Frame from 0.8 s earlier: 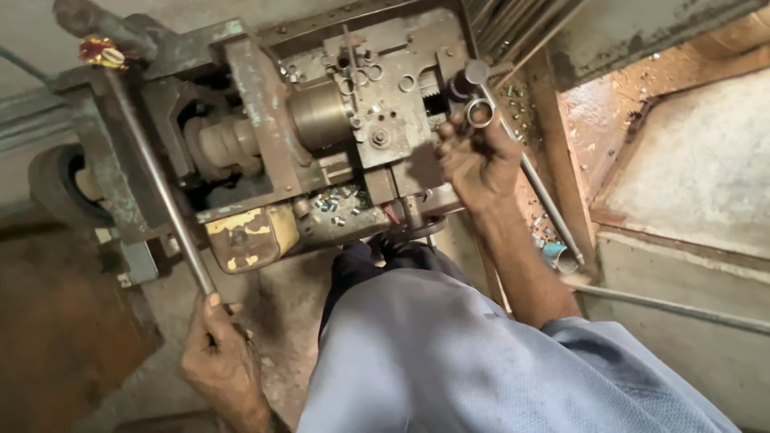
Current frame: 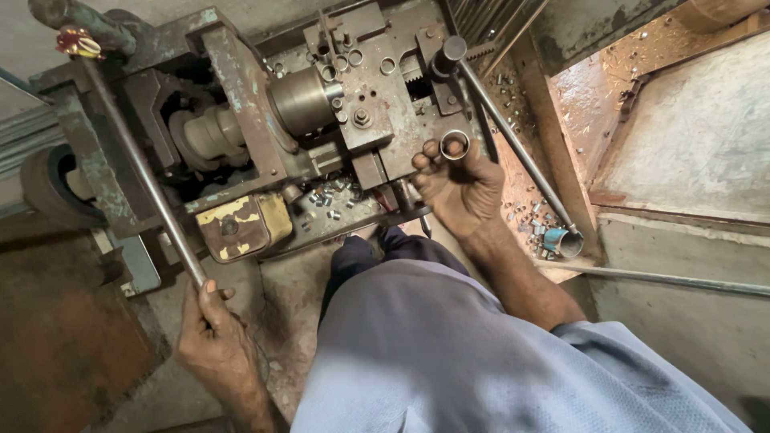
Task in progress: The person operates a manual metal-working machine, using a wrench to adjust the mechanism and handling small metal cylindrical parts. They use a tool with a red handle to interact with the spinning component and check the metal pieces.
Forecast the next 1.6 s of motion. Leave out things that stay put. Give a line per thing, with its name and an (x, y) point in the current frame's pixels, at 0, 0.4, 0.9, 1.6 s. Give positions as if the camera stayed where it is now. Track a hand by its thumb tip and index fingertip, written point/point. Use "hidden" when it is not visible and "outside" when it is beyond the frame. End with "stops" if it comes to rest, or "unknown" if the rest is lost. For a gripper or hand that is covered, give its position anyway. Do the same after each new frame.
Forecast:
small metal ring: (454, 146) (414, 147) (392, 131) (392, 131)
left hand: (208, 286)/(208, 277) (211, 285)/(209, 281) (215, 280)/(197, 273) (227, 276)/(209, 273)
right hand: (471, 147)/(453, 150) (416, 147)/(423, 130) (477, 155)/(480, 149) (431, 142)/(435, 144)

